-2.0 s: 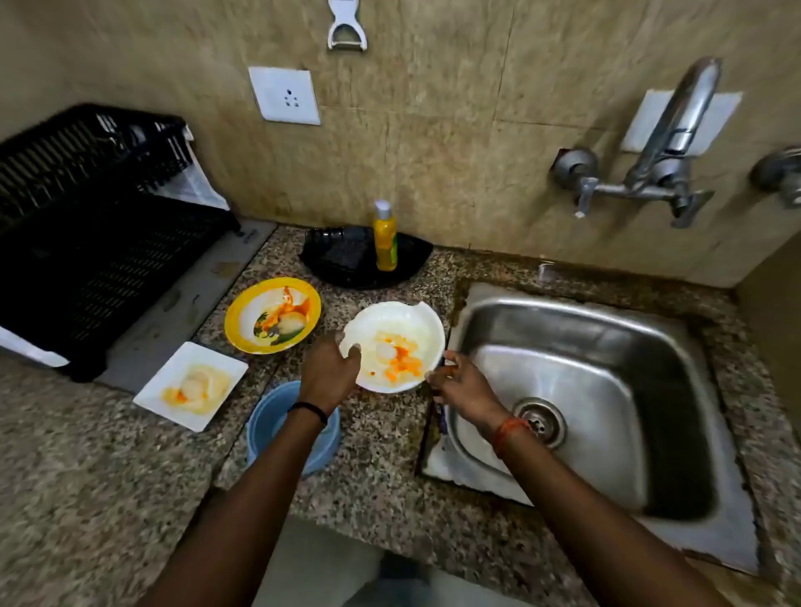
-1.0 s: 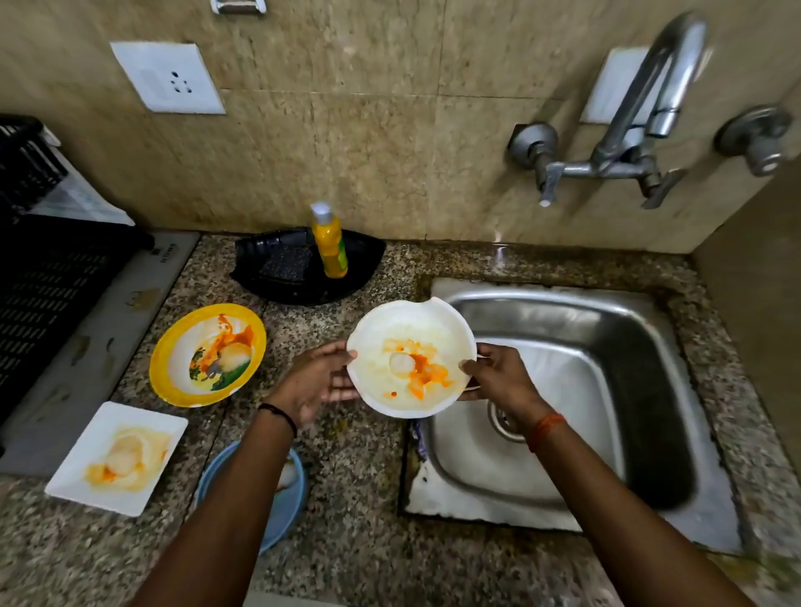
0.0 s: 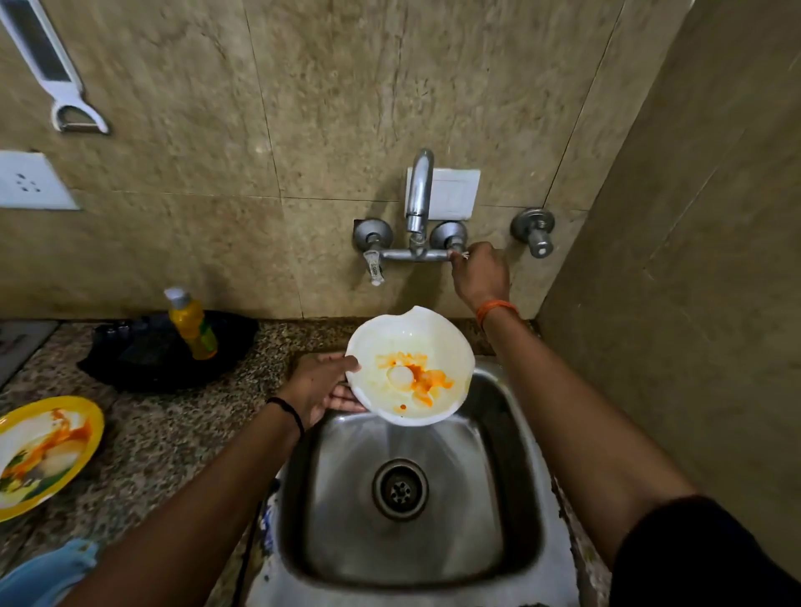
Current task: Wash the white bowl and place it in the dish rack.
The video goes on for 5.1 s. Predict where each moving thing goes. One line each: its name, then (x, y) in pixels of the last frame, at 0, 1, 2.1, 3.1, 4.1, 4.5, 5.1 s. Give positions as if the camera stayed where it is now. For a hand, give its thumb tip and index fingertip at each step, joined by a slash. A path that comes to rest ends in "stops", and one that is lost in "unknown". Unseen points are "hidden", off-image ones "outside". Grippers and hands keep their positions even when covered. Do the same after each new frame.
round white bowl: (411, 367) (401, 367) (399, 370) (393, 368) (398, 378) (404, 369) (407, 376)
left hand: (360, 367)/(363, 360) (357, 378)/(362, 372) (360, 390)/(365, 389) (355, 392)/(358, 386) (358, 393)/(362, 388) (360, 391)/(367, 389) (361, 400)/(369, 400)
right hand: (454, 249)/(467, 258) (396, 396)/(412, 367) (369, 424)/(377, 395) (387, 400)/(373, 375) (389, 394)/(396, 359) (361, 416)/(358, 384) (372, 414)/(360, 405)

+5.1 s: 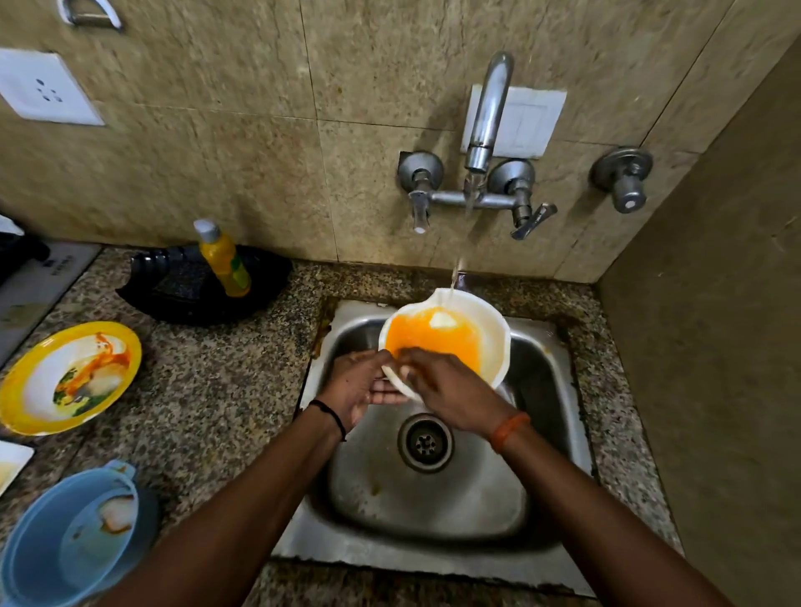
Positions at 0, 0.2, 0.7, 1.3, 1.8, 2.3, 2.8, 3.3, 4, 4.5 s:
round white bowl: (446, 339) (433, 346) (428, 338) (422, 344) (436, 345) (445, 337) (443, 349) (438, 345) (429, 369) (446, 362)
left hand: (394, 359)/(402, 360) (390, 357)/(392, 352) (382, 352)/(383, 341) (378, 356)/(379, 342) (392, 358)/(395, 348) (400, 356)/(405, 347) (399, 365)/(404, 357) (393, 358)/(396, 345) (400, 348)/(405, 342) (402, 387)/(406, 380)
right hand: (404, 377)/(392, 365) (443, 358)/(443, 319) (409, 392)/(422, 359) (426, 396)/(440, 375) (415, 392)/(417, 359) (415, 368)/(420, 329) (436, 374)/(433, 346) (430, 409)/(429, 384) (451, 378)/(446, 377) (488, 338)/(490, 332)

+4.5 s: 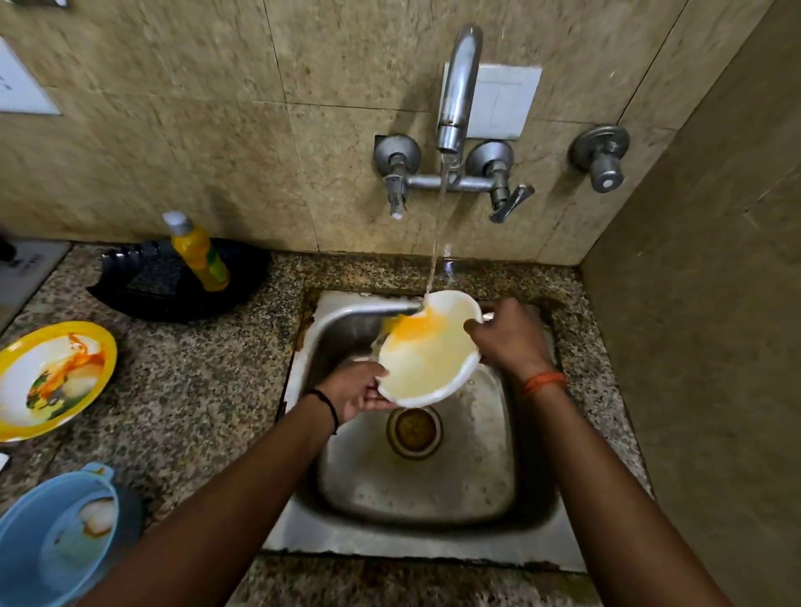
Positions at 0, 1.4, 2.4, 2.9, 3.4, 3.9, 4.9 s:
round white bowl: (429, 349) (437, 309) (428, 302) (433, 287) (436, 282) (444, 282) (432, 304)
left hand: (386, 376)/(390, 369) (405, 368)/(433, 336) (422, 338)/(424, 313) (422, 301)/(427, 284) (412, 282)/(413, 267) (421, 281)/(422, 264) (388, 290)/(391, 284)
right hand: (469, 323)/(472, 317) (481, 332)/(488, 295) (447, 308)/(454, 281) (425, 297)/(427, 257) (509, 191)/(505, 193) (526, 185)/(500, 207) (458, 284)/(449, 286)

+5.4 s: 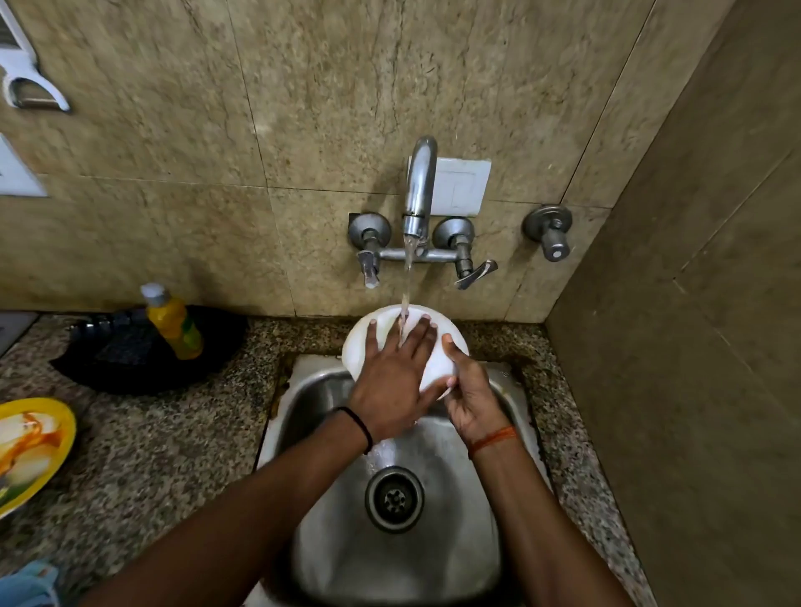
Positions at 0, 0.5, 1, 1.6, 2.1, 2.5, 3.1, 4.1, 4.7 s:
round white bowl: (405, 352) (420, 353) (424, 341) (401, 351) (404, 364) (424, 385) (407, 359) (350, 395) (34, 390)
left hand: (448, 379)/(433, 329) (414, 315)/(391, 308) (399, 328)/(408, 338) (369, 355)/(381, 346) (364, 350)/(365, 348) (417, 339)/(412, 333) (383, 326)/(408, 309) (317, 353)/(351, 332) outside
right hand: (439, 335)/(425, 336) (433, 339)/(428, 331) (424, 384)/(408, 350) (395, 338)/(385, 326) (439, 330)/(438, 311) (456, 278)/(456, 282) (435, 312)/(427, 319) (380, 389)/(374, 373) (90, 397)/(84, 369)

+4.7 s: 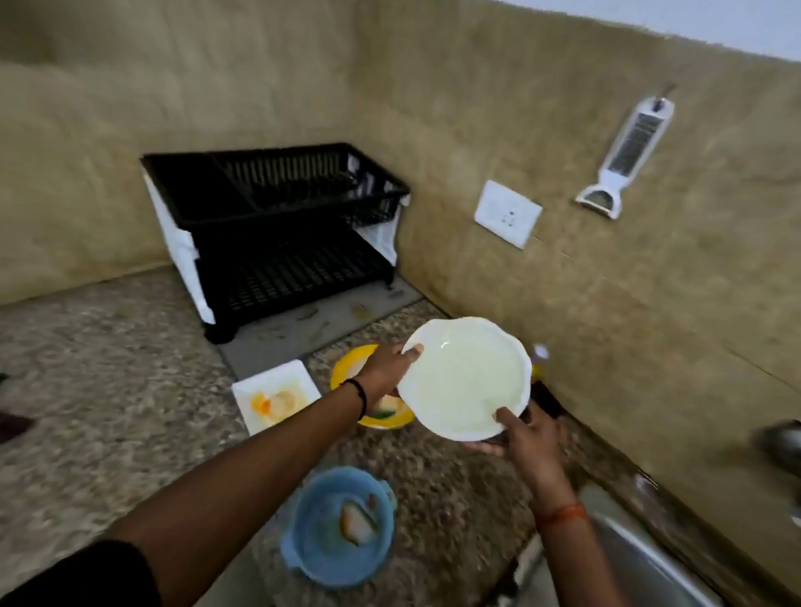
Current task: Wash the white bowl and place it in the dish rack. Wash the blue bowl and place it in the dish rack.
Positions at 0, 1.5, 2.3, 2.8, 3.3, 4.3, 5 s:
round white bowl: (464, 378) (373, 261) (318, 281) (318, 278) (326, 262) (318, 258) (318, 258)
left hand: (421, 347)/(424, 358) (246, 216)/(260, 192) (247, 214)/(261, 188) (247, 214)/(261, 190) (246, 212)/(260, 188) (258, 234)/(259, 210) (346, 458)/(348, 460)
right hand: (494, 412)/(499, 388) (383, 280)/(396, 272) (340, 302)/(326, 268) (334, 276)/(341, 278) (330, 248)/(339, 256) (335, 294)/(330, 292) (377, 518)/(375, 516)

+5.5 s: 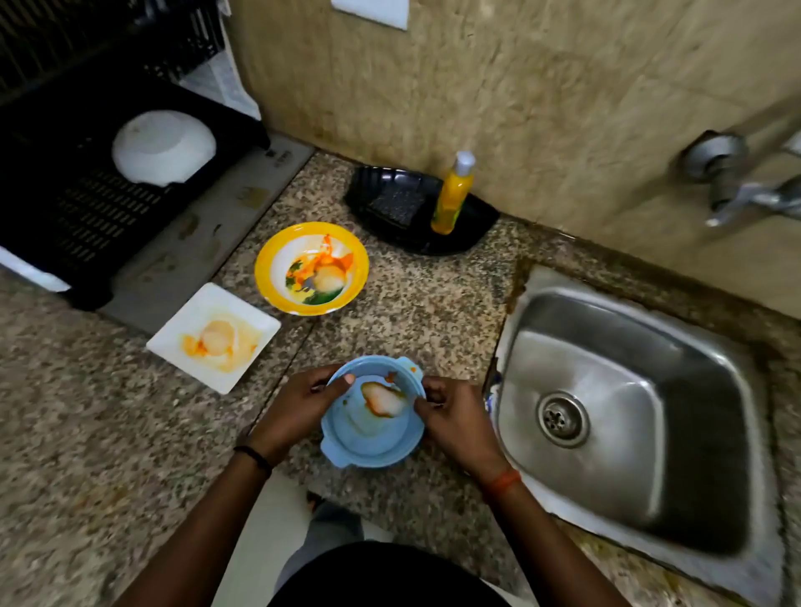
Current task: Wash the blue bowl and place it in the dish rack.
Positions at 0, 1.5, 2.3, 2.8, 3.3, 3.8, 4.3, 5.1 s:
blue plastic bowl: (373, 412) (687, 323) (707, 317) (692, 316) (708, 315) (707, 298) (694, 309) (686, 303)
left hand: (351, 375)/(363, 372) (669, 301)/(664, 305) (671, 305)/(689, 302) (664, 302)/(675, 292) (678, 304)/(692, 299) (688, 279)/(684, 278) (676, 288)/(669, 285) (666, 266)/(660, 283)
right hand: (416, 399)/(404, 402) outside (679, 330)/(654, 328) (650, 380)/(661, 346) (674, 333)/(664, 323) outside outside (704, 323)/(694, 309)

